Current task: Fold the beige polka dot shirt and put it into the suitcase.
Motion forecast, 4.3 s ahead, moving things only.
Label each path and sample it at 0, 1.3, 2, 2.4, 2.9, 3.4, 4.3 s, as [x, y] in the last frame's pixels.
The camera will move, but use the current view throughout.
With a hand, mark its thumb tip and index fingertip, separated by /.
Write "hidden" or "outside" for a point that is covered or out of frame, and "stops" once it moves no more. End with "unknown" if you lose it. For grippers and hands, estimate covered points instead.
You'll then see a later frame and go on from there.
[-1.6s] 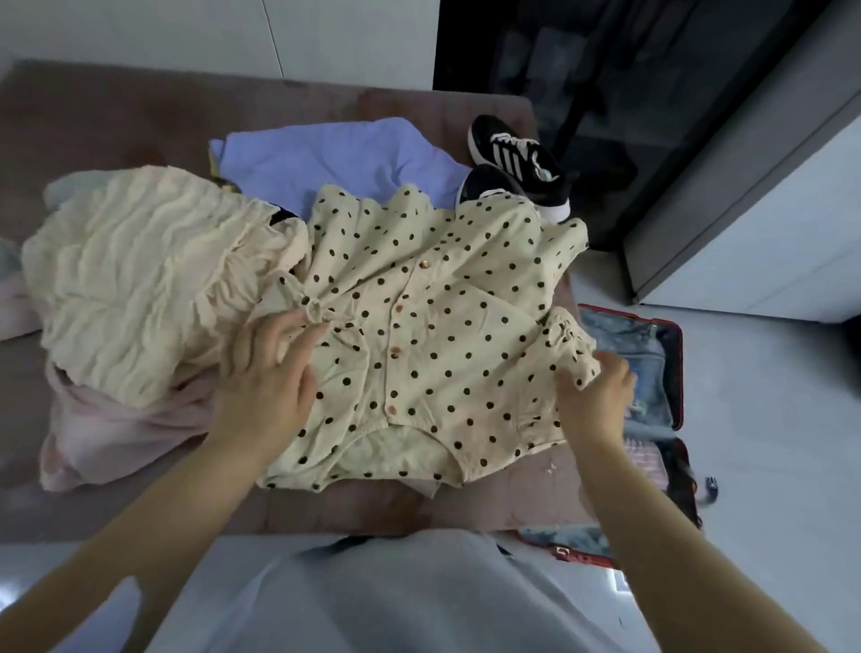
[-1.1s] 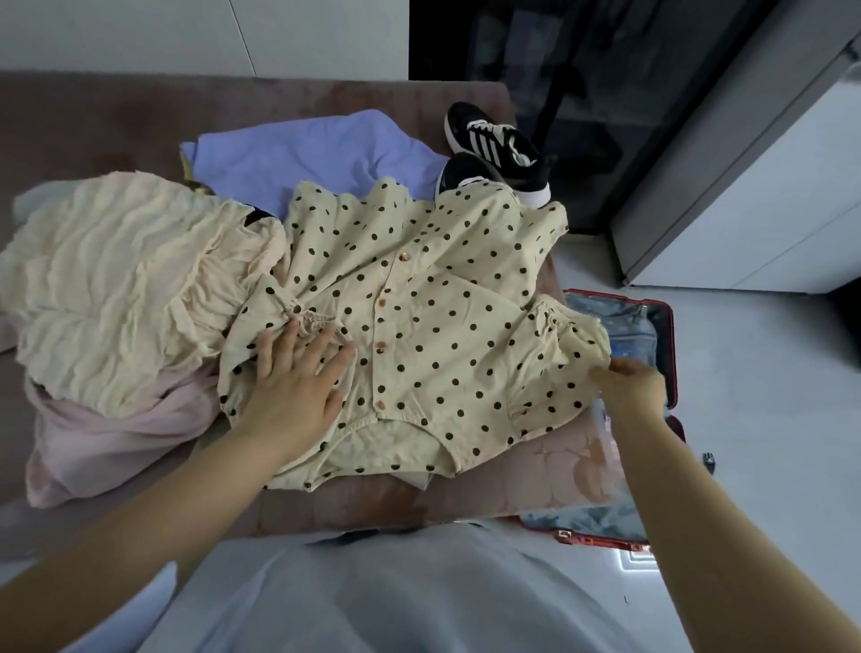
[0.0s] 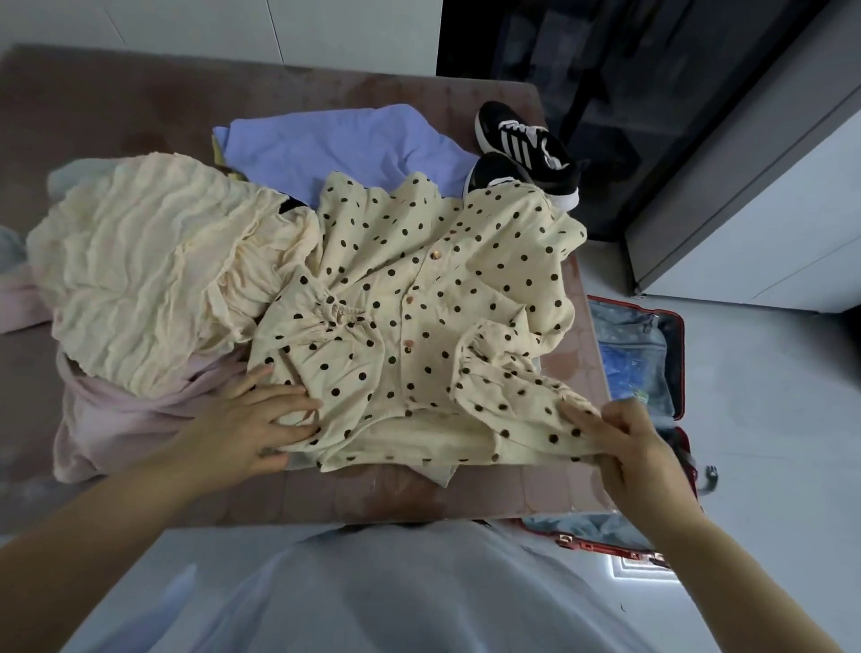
beige polka dot shirt: [424, 323] [441, 353] [458, 370] [475, 254] [472, 261] [516, 295] [488, 384]
left hand: [294, 455]/[314, 435] [284, 511]/[330, 423] [298, 465]/[289, 475] [355, 152]/[357, 177] [360, 304]/[347, 257] [285, 309]/[318, 281] [444, 401]/[444, 365]
right hand: [596, 442]/[564, 402] [556, 549]/[528, 466] [588, 478]/[561, 451] [636, 205]/[620, 221] [572, 318]/[580, 312] [706, 288]/[695, 302] [651, 434]/[648, 424]

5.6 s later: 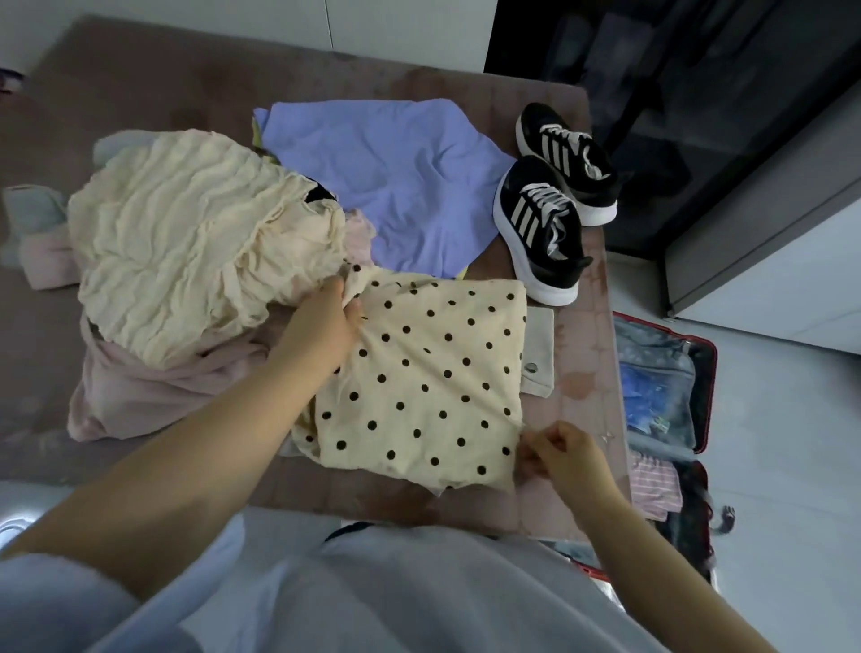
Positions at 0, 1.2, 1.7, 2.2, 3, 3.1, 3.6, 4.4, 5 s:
beige polka dot shirt: [417, 377] [416, 367] [434, 363] [439, 342] [433, 343] [432, 343] [431, 343] [779, 561] [637, 480]
left hand: [352, 293]/[338, 294] [333, 498]/[382, 415] [356, 378]/[354, 370] [367, 280]/[360, 277] [412, 336]/[391, 307] [388, 337]/[358, 298] [385, 326]/[362, 306] [743, 536]/[721, 507] [597, 465]/[599, 448]
right hand: [525, 434]/[530, 449] [483, 465]/[456, 429] [527, 349]/[515, 381] [525, 309]/[521, 344] [474, 352]/[490, 318] [490, 351]/[523, 329] [493, 335]/[508, 346] outside/[856, 568] [682, 479]/[675, 480]

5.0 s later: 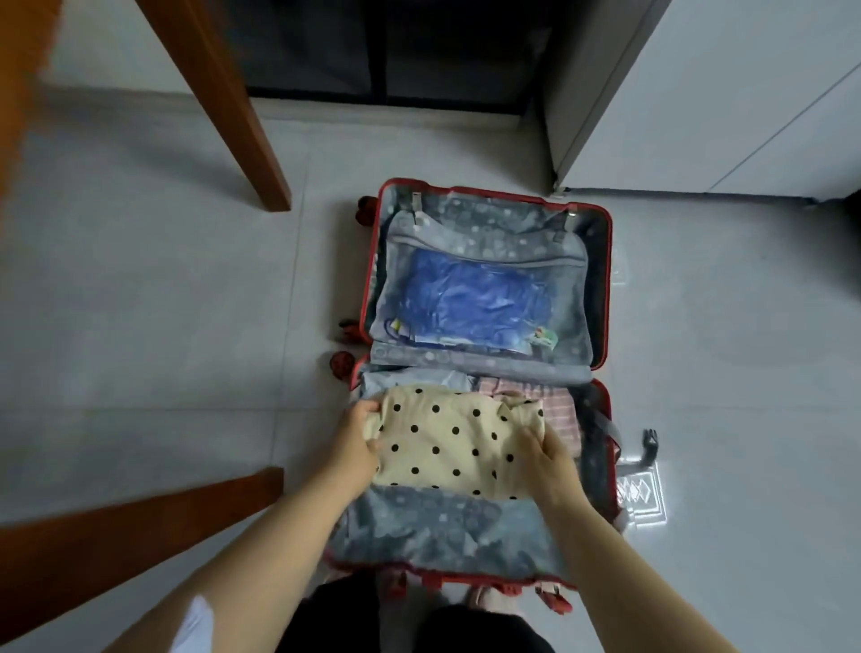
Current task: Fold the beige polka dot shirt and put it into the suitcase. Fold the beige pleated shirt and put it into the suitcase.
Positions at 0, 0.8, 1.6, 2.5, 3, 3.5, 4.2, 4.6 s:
beige polka dot shirt: [455, 442] [419, 398] [410, 426] stops
left hand: [370, 434]/[380, 401] [410, 405]/[398, 380] [315, 592]/[282, 457] unknown
right hand: [520, 428]/[508, 433] [441, 423]/[437, 395] [437, 603]/[437, 398] unknown

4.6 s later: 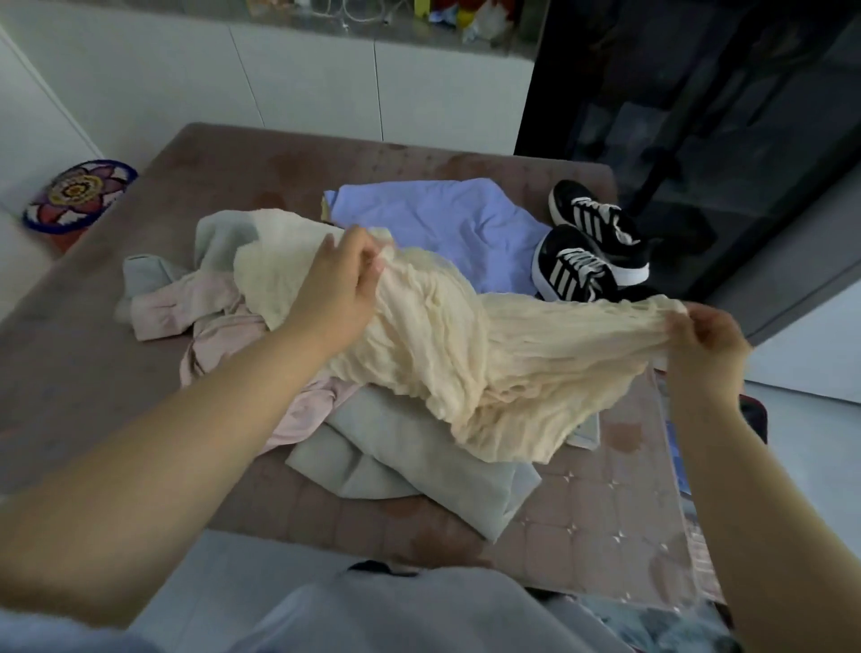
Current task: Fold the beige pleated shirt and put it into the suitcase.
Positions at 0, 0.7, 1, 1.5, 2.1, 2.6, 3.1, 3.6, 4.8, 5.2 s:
beige pleated shirt: [444, 343] [439, 366] [451, 394] [455, 397] [445, 344] [449, 375] [445, 392] [443, 404] [415, 347] [424, 355]
left hand: [371, 260]/[370, 263] [460, 458]/[482, 404] [487, 305]/[481, 283] [493, 308]/[486, 296] [352, 222]/[350, 189] [468, 414]/[480, 386] [396, 323]/[391, 328] [393, 310]/[408, 284] unknown
right hand: [681, 316]/[674, 306] [492, 378]/[494, 331] [525, 477]/[524, 432] [646, 399]/[656, 390] [612, 248]/[600, 237] [447, 311]/[464, 275] [559, 375]/[558, 337] [480, 328]/[476, 319] [529, 347]/[529, 317] [552, 383]/[579, 363]

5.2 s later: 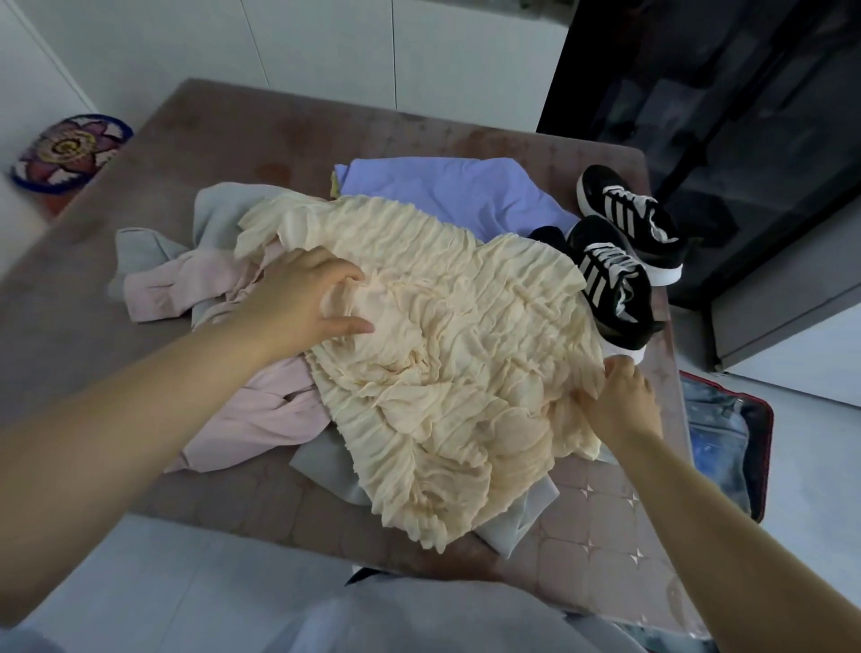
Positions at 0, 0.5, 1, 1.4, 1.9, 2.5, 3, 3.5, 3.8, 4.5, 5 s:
beige pleated shirt: [437, 350] [437, 353] [446, 356] [445, 349] [451, 347] [462, 348] [471, 346] [452, 348] [456, 351] [460, 348] [458, 362]
left hand: [371, 332]/[361, 281] [337, 300]/[328, 284] [322, 267]/[314, 256] [305, 309]/[284, 280] [325, 274]/[314, 252] [389, 464]/[398, 407] [367, 348]/[358, 359] [359, 406]/[354, 374] [313, 424]/[337, 376] [313, 412]/[346, 385] [340, 448]/[336, 429]
right hand: [575, 390]/[605, 370] [598, 334]/[605, 334] [667, 325]/[666, 283] [464, 491]/[482, 445] [603, 386]/[606, 390] [567, 461]/[584, 446] [636, 406]/[625, 408] [546, 461]/[558, 428] [670, 418]/[659, 414] [705, 439]/[689, 425] [602, 496]/[605, 458]

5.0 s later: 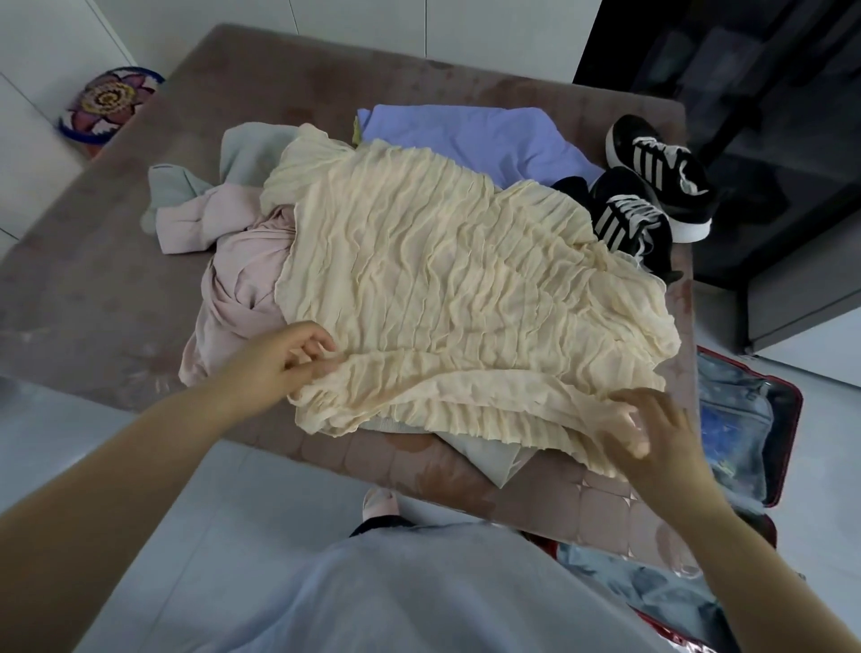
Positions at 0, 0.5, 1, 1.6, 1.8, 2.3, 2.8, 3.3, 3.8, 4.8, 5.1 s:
beige pleated shirt: [464, 296] [464, 300] [455, 323] [468, 281] [457, 318] [466, 336] [457, 321] [476, 284] [455, 298] [429, 291] [452, 302]
left hand: [346, 367]/[342, 349] [330, 409]/[341, 383] [403, 139]/[390, 100] [396, 107]/[392, 91] [366, 247]/[365, 228] [456, 203]/[430, 191] [432, 164]/[418, 168] [448, 54]/[439, 16] [315, 159]/[300, 143] [334, 153]/[326, 95] [387, 163]/[377, 125]
right hand: [599, 438]/[605, 401] [583, 457]/[577, 444] [561, 203]/[585, 183] [626, 123]/[611, 109] [583, 249]/[570, 244] [528, 259]/[561, 249] [538, 283]/[536, 267] [563, 111]/[581, 101] [409, 254]/[411, 205] [419, 171]/[435, 169] [422, 240]/[443, 224]

